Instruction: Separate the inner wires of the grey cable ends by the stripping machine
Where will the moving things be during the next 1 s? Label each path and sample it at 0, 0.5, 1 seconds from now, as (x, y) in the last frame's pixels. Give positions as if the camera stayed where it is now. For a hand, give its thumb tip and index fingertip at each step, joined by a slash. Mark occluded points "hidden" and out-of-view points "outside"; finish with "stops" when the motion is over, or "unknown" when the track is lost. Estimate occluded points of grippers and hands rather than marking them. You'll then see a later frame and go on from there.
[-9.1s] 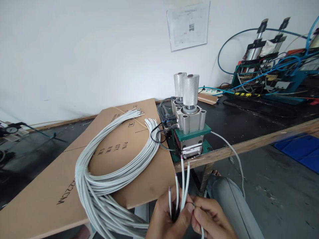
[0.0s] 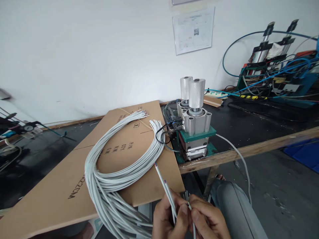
right hand: (191, 211)/(187, 232) (188, 207)/(189, 227) (181, 212)/(181, 210)

